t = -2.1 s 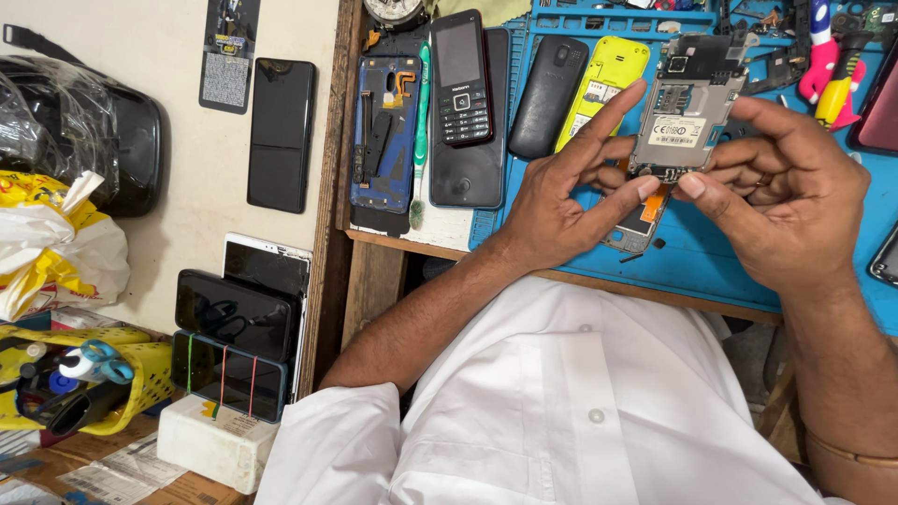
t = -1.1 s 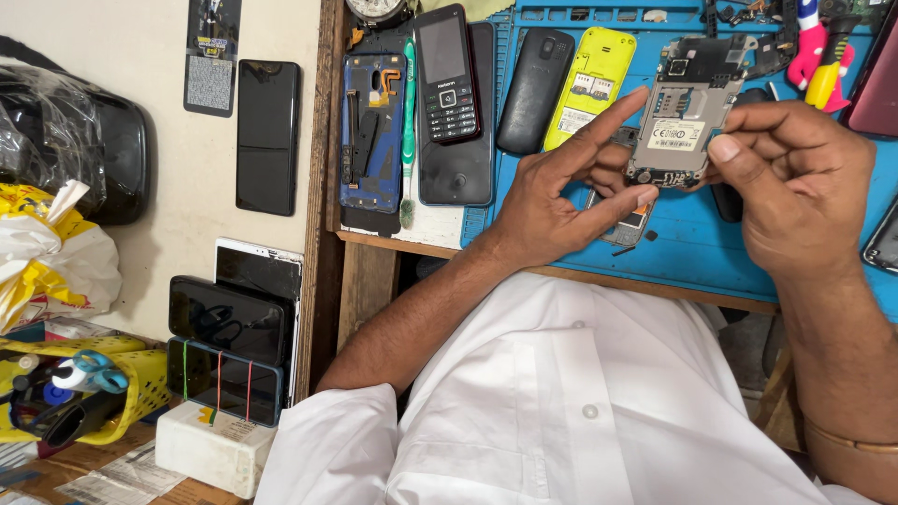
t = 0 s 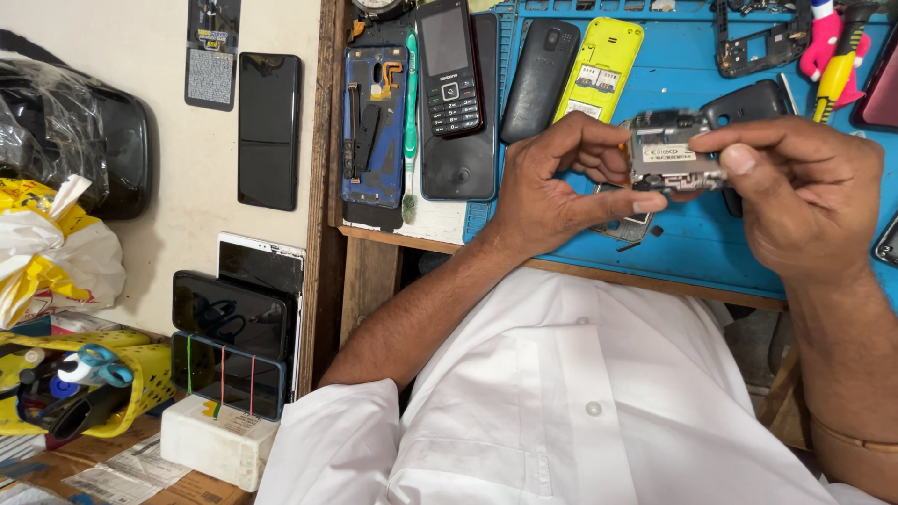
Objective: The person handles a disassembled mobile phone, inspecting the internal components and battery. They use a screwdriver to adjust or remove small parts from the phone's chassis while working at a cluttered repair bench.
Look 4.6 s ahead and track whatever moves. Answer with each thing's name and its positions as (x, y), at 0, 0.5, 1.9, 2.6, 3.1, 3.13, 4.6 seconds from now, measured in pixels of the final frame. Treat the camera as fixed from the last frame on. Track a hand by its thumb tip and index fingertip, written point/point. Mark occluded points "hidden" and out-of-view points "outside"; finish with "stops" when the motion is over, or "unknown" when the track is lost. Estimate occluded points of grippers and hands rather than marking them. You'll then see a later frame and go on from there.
phone motherboard with white label: (676, 150) (658, 170) (816, 72) (790, 115) (665, 124) (661, 126) (644, 113)
grey phone chassis with orange film: (630, 189) (630, 189) (630, 189) (642, 261) (600, 98) (599, 99) (615, 116)
left hand: (648, 206)/(629, 143) (626, 166)/(609, 194) (653, 207)/(643, 121) (648, 253)/(621, 211) (591, 99)/(575, 14) (590, 99)/(577, 18) (584, 93)/(615, 50)
right hand: (730, 146)/(710, 141) (703, 169)/(700, 154) (803, 131)/(819, 121) (771, 171)/outside (685, 174)/(722, 61) (682, 176)/(717, 65) (676, 151)/(698, 106)

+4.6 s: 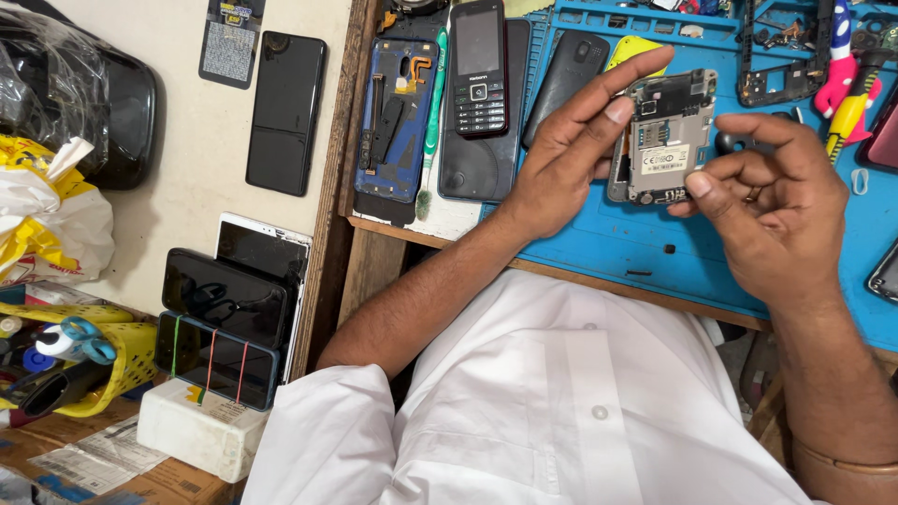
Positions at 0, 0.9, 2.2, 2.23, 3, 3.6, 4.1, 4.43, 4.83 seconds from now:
phone motherboard with white label: (671, 137) (721, 128) (686, 138) (686, 137) (682, 159) (666, 150) (665, 157) (684, 154) (797, 133)
grey phone chassis with orange film: (648, 137) (661, 151) (670, 140) (669, 140) (672, 156) (662, 144) (666, 132) (664, 125) (638, 113)
left hand: (617, 112)/(650, 74) (645, 132)/(657, 77) (650, 169)/(654, 73) (651, 173)/(655, 74) (653, 198)/(661, 98) (616, 121)/(643, 97) (624, 130)/(636, 97) (627, 128)/(638, 103) (608, 110)/(624, 79)
right hand: (696, 177)/(722, 136) (731, 179)/(718, 132) (674, 198)/(705, 131) (674, 199)/(704, 132) (668, 218)/(694, 152) (660, 208)/(724, 113) (641, 211)/(713, 107) (649, 226)/(711, 112) (749, 196)/(788, 90)

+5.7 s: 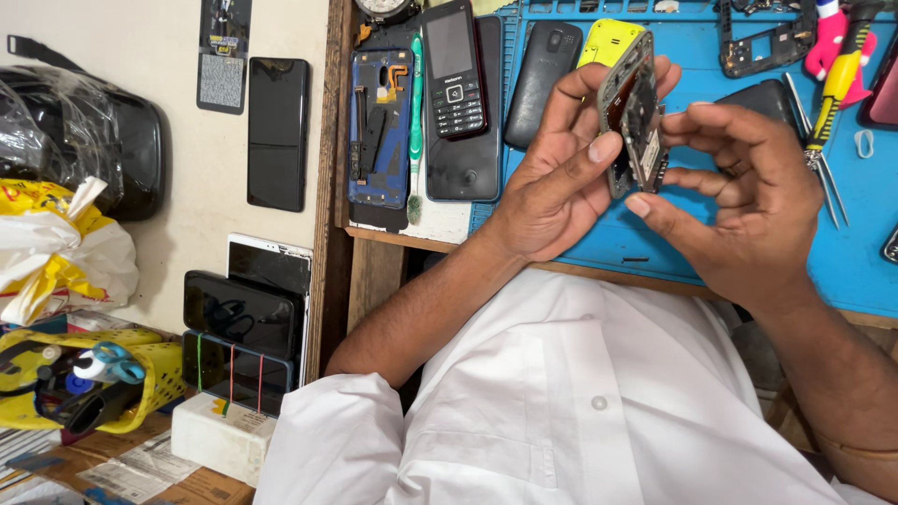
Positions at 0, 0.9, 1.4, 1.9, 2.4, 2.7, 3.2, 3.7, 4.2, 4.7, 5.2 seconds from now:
phone motherboard with white label: (644, 129) (650, 123) (649, 132) (650, 136) (654, 138) (650, 125) (639, 118) (639, 140) (639, 122) (640, 129) (632, 146)
grey phone chassis with orange film: (626, 112) (632, 114) (637, 123) (640, 130) (645, 132) (647, 119) (639, 114) (637, 135) (637, 118) (638, 125) (630, 142)
left hand: (606, 141)/(608, 91) (622, 154)/(618, 103) (632, 183)/(622, 114) (629, 198)/(619, 128) (627, 197)/(625, 134) (612, 149)/(622, 108) (598, 113)/(618, 86) (620, 150)/(609, 135) (614, 133)/(605, 102) (619, 148)/(613, 90) (634, 174)/(623, 122)
right hand: (635, 200)/(695, 114) (644, 198)/(701, 124) (640, 200)/(692, 132) (633, 199)/(673, 130) (635, 200)/(673, 131) (633, 192)/(672, 118) (659, 172)/(692, 113) (684, 164)/(695, 127) (675, 166)/(687, 109) (685, 159)/(684, 133) (687, 156)/(677, 141)

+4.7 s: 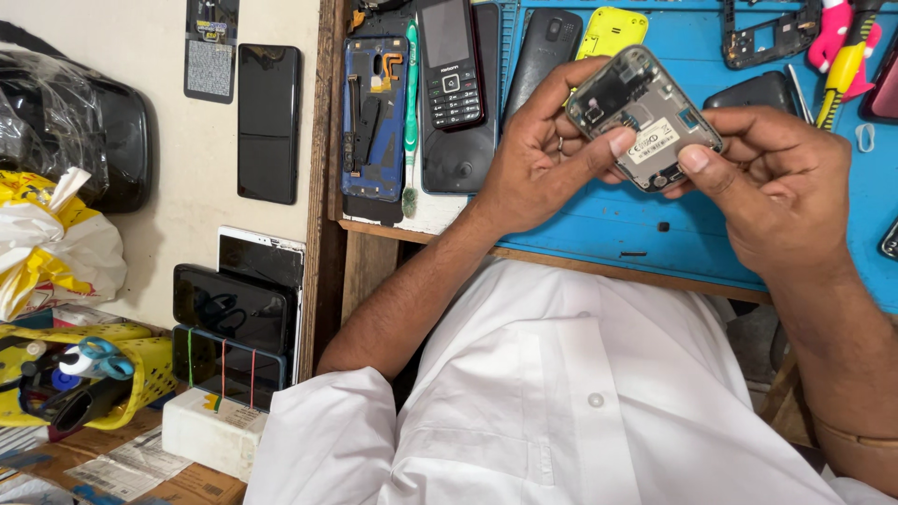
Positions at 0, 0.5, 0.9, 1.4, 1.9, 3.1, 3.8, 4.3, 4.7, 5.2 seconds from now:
phone motherboard with white label: (645, 122) (637, 140) (634, 135) (627, 135) (633, 142) (655, 128) (661, 113) (657, 131) (668, 140) (672, 173)
grey phone chassis with orange film: (644, 118) (635, 135) (633, 131) (626, 132) (631, 139) (655, 123) (662, 109) (659, 126) (671, 136) (676, 170)
left hand: (624, 142)/(619, 82) (638, 169)/(628, 115) (631, 165)/(626, 95) (625, 159)/(619, 70) (630, 170)/(626, 79) (636, 161)/(645, 115) (618, 138)/(638, 104) (619, 144)/(630, 142) (636, 168)/(629, 176) (643, 202)/(634, 199)
right hand: (691, 154)/(690, 127) (693, 150)/(683, 134) (688, 157)/(679, 133) (684, 144)/(688, 123) (677, 154)/(691, 135) (696, 148)/(690, 135) (697, 152)/(680, 131) (679, 164)/(690, 140) (693, 153)/(692, 144) (742, 130)/(716, 134)

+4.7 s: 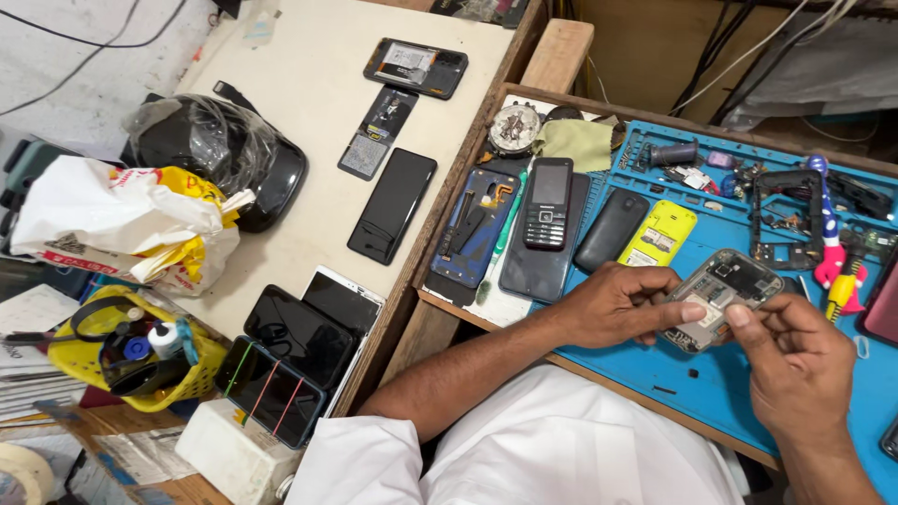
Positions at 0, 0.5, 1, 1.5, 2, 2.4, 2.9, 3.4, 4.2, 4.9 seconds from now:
phone motherboard with white label: (716, 300) (716, 326) (727, 318) (718, 346) (709, 324) (691, 346) (727, 321) (712, 265) (719, 283) (704, 307)
grey phone chassis with orange film: (718, 297) (719, 324) (730, 317) (718, 344) (710, 321) (692, 343) (727, 318) (713, 262) (720, 281) (704, 304)
left hand: (690, 309)/(681, 318) (693, 336)/(682, 337) (694, 342)/(684, 337) (701, 350)/(697, 345) (689, 322)/(685, 329) (689, 314)/(694, 321) (694, 344)/(671, 345) (691, 327)/(687, 324) (688, 327)/(686, 342) (687, 310)/(704, 309)
right hand: (733, 316)/(733, 311) (774, 310)/(752, 309) (799, 308)/(774, 306) (751, 325)/(736, 319) (761, 312)/(741, 313) (742, 322)/(725, 323) (773, 307)/(748, 317) (736, 319)/(714, 323) (733, 326)/(705, 324) (720, 329)/(705, 341)

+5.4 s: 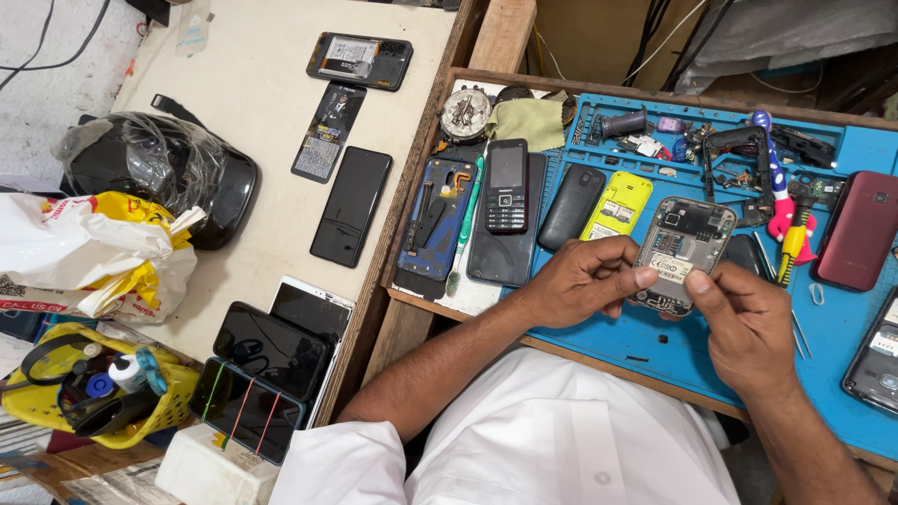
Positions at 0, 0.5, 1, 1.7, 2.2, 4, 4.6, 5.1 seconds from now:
phone motherboard with white label: (681, 260) (674, 273) (673, 276) (687, 238) (623, 227) (669, 282) (673, 273) (673, 273)
grey phone chassis with orange film: (682, 257) (675, 271) (675, 273) (689, 236) (625, 224) (669, 280) (674, 272) (674, 272)
yellow and black screwdriver: (794, 240) (794, 240) (794, 240) (794, 240) hidden hidden (775, 283) (796, 275)
left hand: (646, 278)/(638, 285) (654, 287)/(626, 299) (654, 281)/(628, 301) (646, 268)/(661, 238) (611, 232)/(616, 232) (652, 336)/(651, 267) (660, 325)/(658, 268) (637, 324)/(659, 304)
right hand: (696, 278)/(676, 272) (688, 282)/(675, 277) (692, 281)/(676, 266) (701, 271)/(692, 263) (800, 264)/(769, 251) (810, 295)/(790, 297) (791, 295)/(769, 298) (812, 295)/(788, 298)

